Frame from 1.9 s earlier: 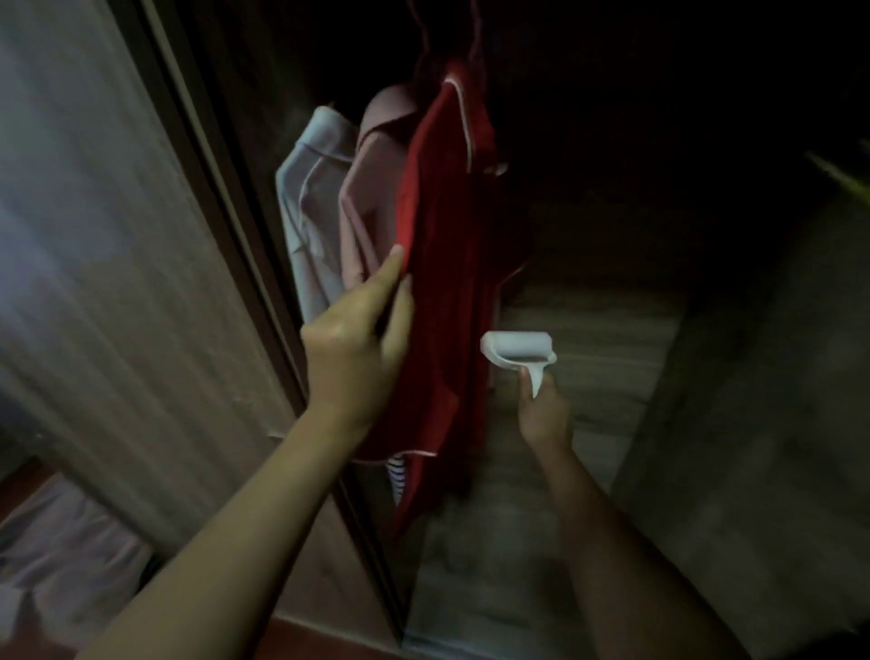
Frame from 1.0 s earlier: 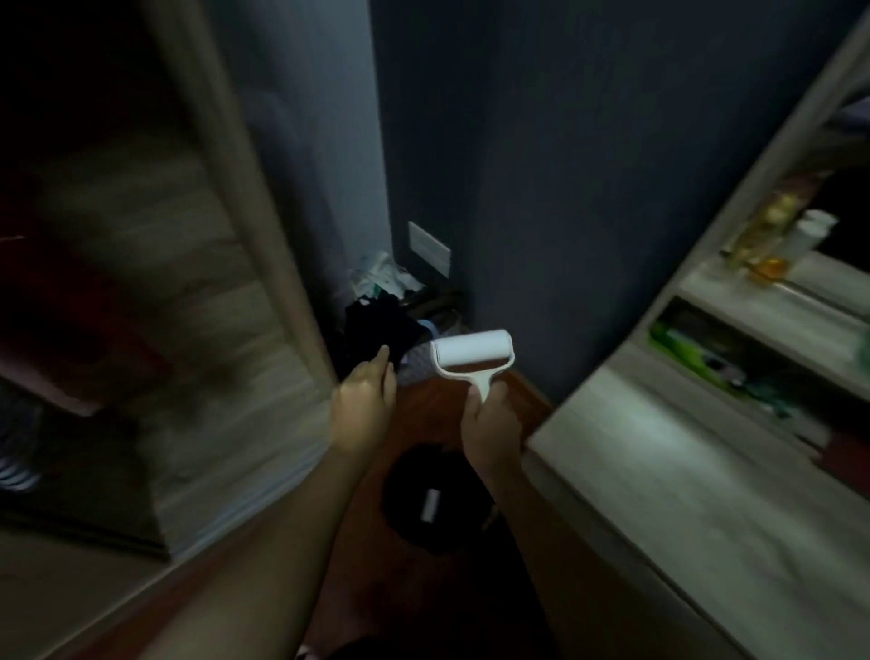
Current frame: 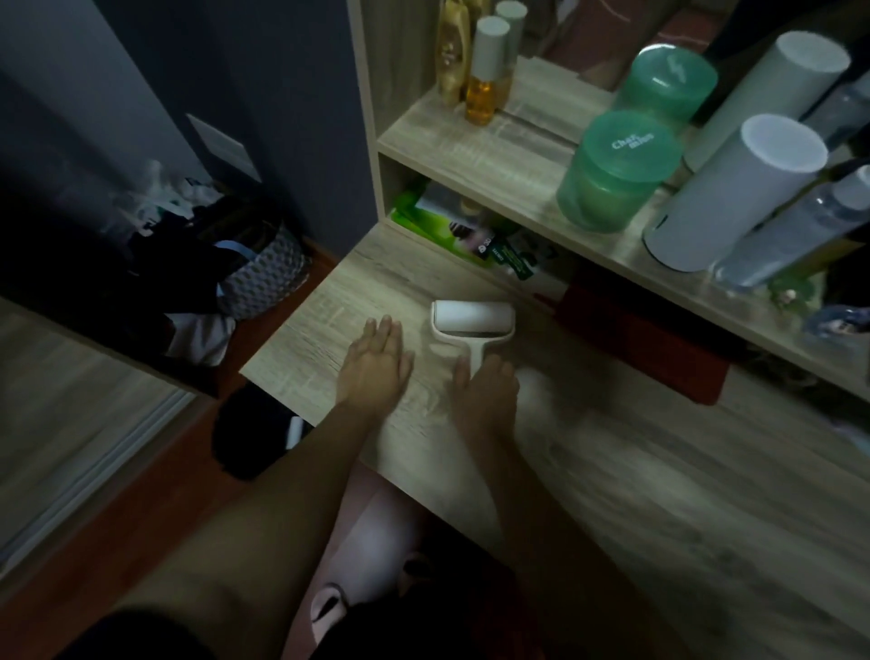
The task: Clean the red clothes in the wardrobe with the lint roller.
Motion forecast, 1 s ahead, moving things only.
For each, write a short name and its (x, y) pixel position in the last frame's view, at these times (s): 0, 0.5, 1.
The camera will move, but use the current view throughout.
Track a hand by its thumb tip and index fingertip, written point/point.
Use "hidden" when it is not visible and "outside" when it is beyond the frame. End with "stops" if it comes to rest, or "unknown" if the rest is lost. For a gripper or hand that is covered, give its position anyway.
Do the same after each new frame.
white lint roller: (473, 324) (515, 343) hidden
left hand: (408, 347)/(393, 317) (252, 147)/(216, 84) unknown
right hand: (466, 354)/(486, 362) (316, 131)/(366, 130) unknown

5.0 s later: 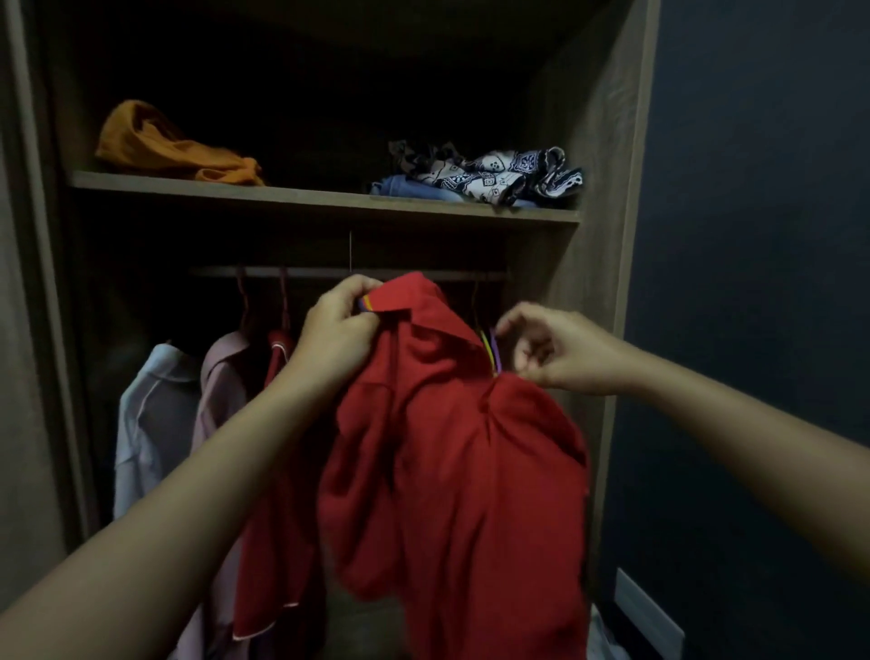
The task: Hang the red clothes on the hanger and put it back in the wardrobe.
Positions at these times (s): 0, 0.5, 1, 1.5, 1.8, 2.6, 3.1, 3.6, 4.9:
red polo shirt with yellow trim: (455, 476) (400, 524) (351, 528) (406, 574) (478, 578) (519, 552) (438, 550) (409, 522) (437, 592)
lime green plastic hanger: (487, 348) (487, 348) (487, 348) (487, 348) (487, 348) (462, 328) (373, 358) (271, 381) (390, 403)
left hand: (384, 312)/(396, 304) (397, 357)/(410, 340) (336, 363)/(342, 339) (322, 434)/(331, 421) (388, 412)/(404, 389) (463, 327)/(457, 331) (333, 370)/(332, 371) (130, 455)/(143, 452) (295, 593)/(296, 555)
right hand: (514, 387)/(497, 346) (425, 457)/(411, 430) (405, 487)/(395, 479) (489, 439)/(462, 409) (522, 444)/(480, 418) (529, 434)/(493, 393) (456, 425)/(435, 390) (431, 371)/(425, 333) (406, 345)/(393, 342)

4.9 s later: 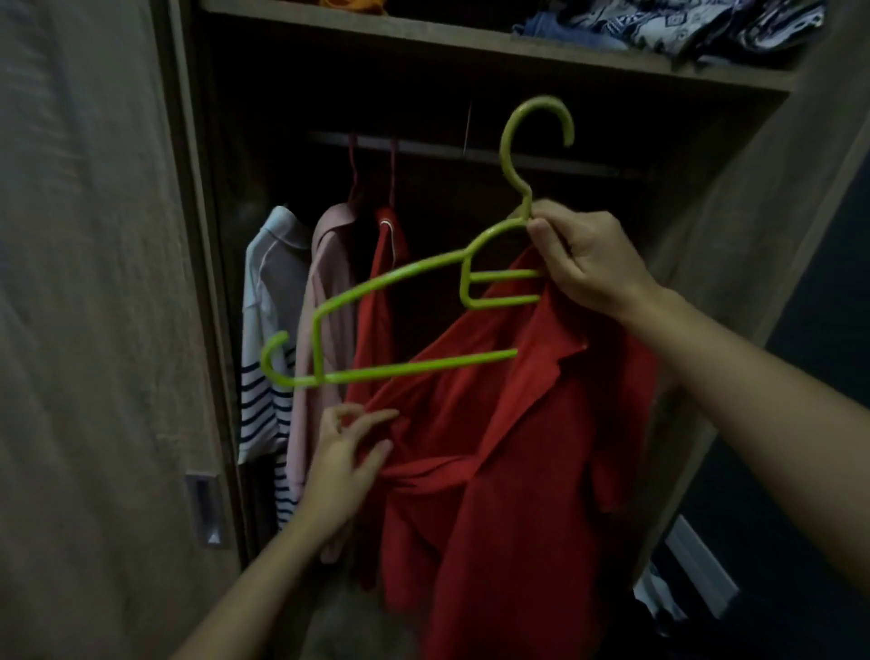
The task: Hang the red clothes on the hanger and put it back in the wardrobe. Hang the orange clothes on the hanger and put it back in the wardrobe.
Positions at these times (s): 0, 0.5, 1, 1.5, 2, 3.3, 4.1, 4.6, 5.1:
red polo shirt with white trim: (379, 333) (379, 333) (379, 333) (379, 333) (379, 333) (381, 323) (375, 253) stops
red polo shirt with yellow trim: (517, 476) (453, 496) (447, 496) (443, 484) (430, 477) (461, 322) (472, 283) stops
lime green plastic hanger: (500, 286) (468, 371) (479, 348) (484, 332) (462, 315) (510, 166) (500, 184) (495, 193) (495, 193)
orange T-shirt: (353, 5) (353, 5) (353, 5) (353, 5) (353, 5) (353, 5) (353, 5) outside outside
left hand: (384, 445)/(386, 415) (331, 404)/(325, 347) (390, 340)/(384, 317) (393, 306)/(397, 298) (395, 294)/(390, 277) (398, 253)/(397, 226) outside outside outside
right hand: (530, 223)/(510, 223) (476, 331)/(468, 317) (507, 298)/(494, 284) (584, 309)/(573, 342) (548, 318)/(550, 312) (485, 179)/(472, 206) (442, 42)/(446, 30) outside outside

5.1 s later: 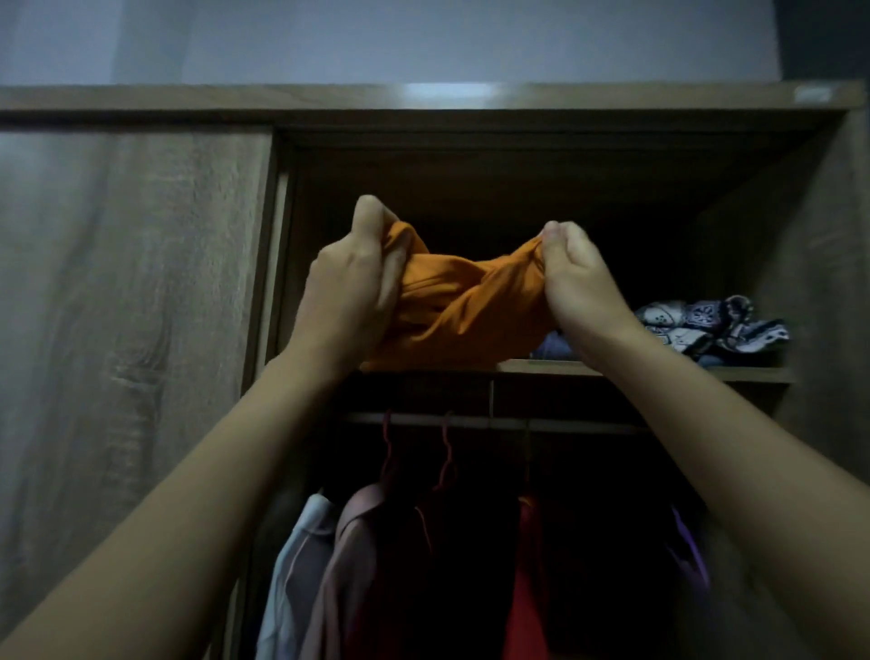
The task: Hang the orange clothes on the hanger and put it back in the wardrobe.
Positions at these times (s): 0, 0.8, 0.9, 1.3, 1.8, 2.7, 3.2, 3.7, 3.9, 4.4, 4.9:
orange T-shirt: (462, 306) outside outside hidden hidden outside outside outside outside outside hidden
purple plastic hanger: (689, 548) (689, 548) (689, 548) (689, 548) (689, 548) (689, 548) (678, 546) (666, 543) (639, 544) outside outside
left hand: (403, 225)/(392, 227) (553, 503)/(549, 522) (546, 538)/(546, 560) outside outside (693, 539)/(662, 522) (683, 500)/(671, 506) (654, 525)/(643, 538) (610, 582)/(591, 590) outside outside
right hand: (549, 216)/(526, 246) (807, 482)/(814, 541) (840, 576)/(868, 610) outside outside outside outside/(775, 651) outside/(758, 640) outside/(755, 658) outside outside

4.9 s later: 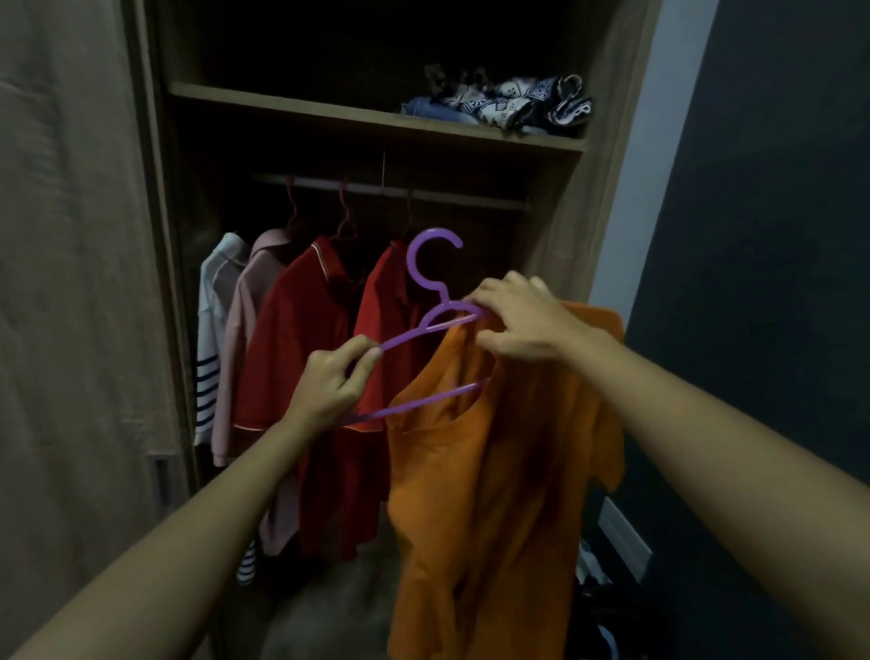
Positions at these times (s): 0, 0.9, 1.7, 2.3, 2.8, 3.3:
orange T-shirt: (496, 483) (561, 494) (502, 533) (471, 510) (444, 495) (438, 476)
purple plastic hanger: (449, 340) (517, 336) (524, 376) (502, 352) (490, 333) (459, 319)
left hand: (374, 348)/(376, 356) (452, 469)/(449, 479) (411, 410)/(398, 404) (427, 360)/(402, 368) (399, 343)/(400, 344) (362, 320)/(369, 333)
right hand: (477, 327)/(467, 298) (562, 311)/(577, 312) (561, 375)/(567, 386) (545, 360)/(546, 372) (552, 340)/(549, 355) (539, 332)/(525, 343)

